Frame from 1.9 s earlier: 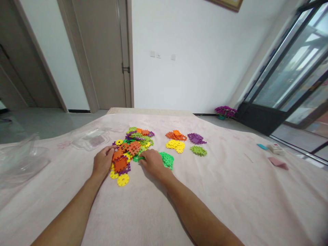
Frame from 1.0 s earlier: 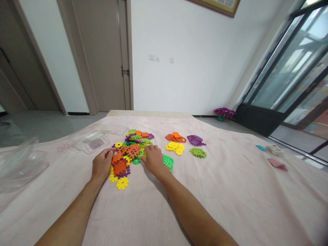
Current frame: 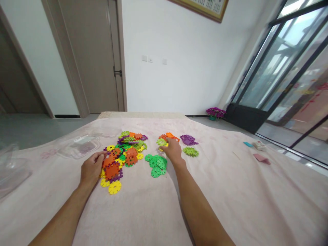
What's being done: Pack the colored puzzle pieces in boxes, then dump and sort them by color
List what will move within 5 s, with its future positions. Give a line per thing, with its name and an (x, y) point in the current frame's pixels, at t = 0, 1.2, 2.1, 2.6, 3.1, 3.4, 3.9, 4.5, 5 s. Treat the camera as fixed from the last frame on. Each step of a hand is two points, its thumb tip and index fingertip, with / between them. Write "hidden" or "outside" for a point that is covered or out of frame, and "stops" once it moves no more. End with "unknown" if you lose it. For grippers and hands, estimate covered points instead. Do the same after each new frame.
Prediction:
orange perforated puzzle piece: (131, 159) (123, 159) hidden hidden hidden hidden hidden hidden hidden
orange square puzzle piece: (132, 152) (132, 152) (132, 152) (130, 153) (137, 153) (158, 138) (163, 138) (163, 138) hidden
yellow round puzzle piece: hidden hidden hidden hidden hidden (140, 156) (140, 156) (137, 154) (149, 146)
right hand: (162, 147)/(166, 140) (131, 164)/(128, 153) unknown

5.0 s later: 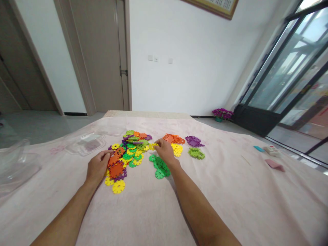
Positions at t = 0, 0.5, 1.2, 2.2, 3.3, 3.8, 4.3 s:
yellow round puzzle piece: (153, 146) (168, 148) hidden hidden hidden hidden hidden
green round puzzle pieces: (133, 164) (133, 164) (133, 164) (133, 164) (132, 164) (137, 159) (152, 161)
right hand: (157, 147)/(155, 145) (170, 143)/(168, 140) (138, 164)/(139, 160) (149, 148)/(148, 150) (130, 169)/(134, 161) (141, 158)/(137, 157) (151, 151)/(149, 151)

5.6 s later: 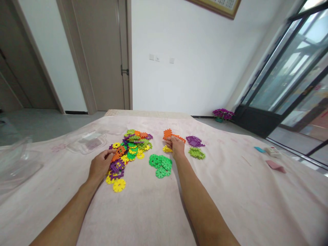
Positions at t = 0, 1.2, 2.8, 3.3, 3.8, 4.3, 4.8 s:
purple toothed puzzle piece: (117, 166) (117, 166) (131, 166) (166, 140) (191, 139) hidden hidden
purple square frame piece: (117, 174) (117, 174) (117, 174) (117, 174) (117, 174) (121, 171) (128, 159)
left hand: (112, 154)/(115, 152) (112, 154)/(115, 152) (107, 151)/(106, 146) unknown
right hand: (170, 135)/(169, 138) (117, 187)/(119, 184) (133, 168)/(134, 162) (167, 141)/(167, 140) (190, 140)/(190, 136) (123, 176)/(123, 169) (131, 160)/(133, 163)

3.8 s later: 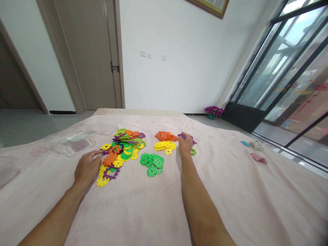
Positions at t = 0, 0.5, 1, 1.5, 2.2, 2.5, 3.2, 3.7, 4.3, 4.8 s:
purple square frame piece: (112, 173) (108, 172) (115, 160) (178, 132) hidden hidden hidden hidden hidden hidden
few yellow round puzzle pieces: (118, 162) (118, 162) (118, 162) (118, 162) (119, 161) (119, 161) (118, 161) (116, 165) (139, 148) hidden
right hand: (181, 137)/(182, 133) (112, 177)/(112, 170) (121, 160)/(122, 163) (178, 135)/(176, 135) (124, 163)/(122, 161) (119, 167)/(122, 161) (119, 164)/(121, 158) (115, 168)/(116, 161) (139, 148)/(140, 147) (148, 142)/(146, 144)

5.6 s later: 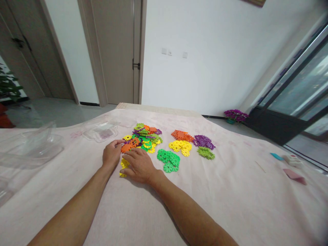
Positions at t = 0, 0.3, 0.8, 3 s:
bunch of yellow round puzzle pieces: (125, 167) (124, 169) (121, 171) (177, 147)
right hand: (119, 174)/(122, 160) (119, 179)/(124, 166) (117, 182)/(121, 164) (178, 142)/(177, 143)

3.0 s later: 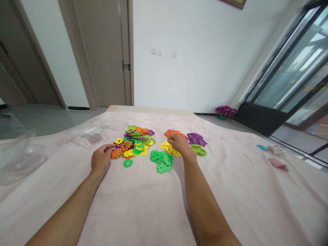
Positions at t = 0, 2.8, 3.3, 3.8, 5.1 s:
pile of mixed-color puzzle pieces: (134, 142) (126, 153) (126, 154) (127, 155) (112, 154)
left hand: (110, 150)/(113, 146) (141, 138)/(138, 133) unknown
right hand: (170, 142)/(169, 143) (147, 148)/(142, 142) (158, 142)/(153, 137) (171, 138)/(169, 133) (163, 143)/(158, 136)

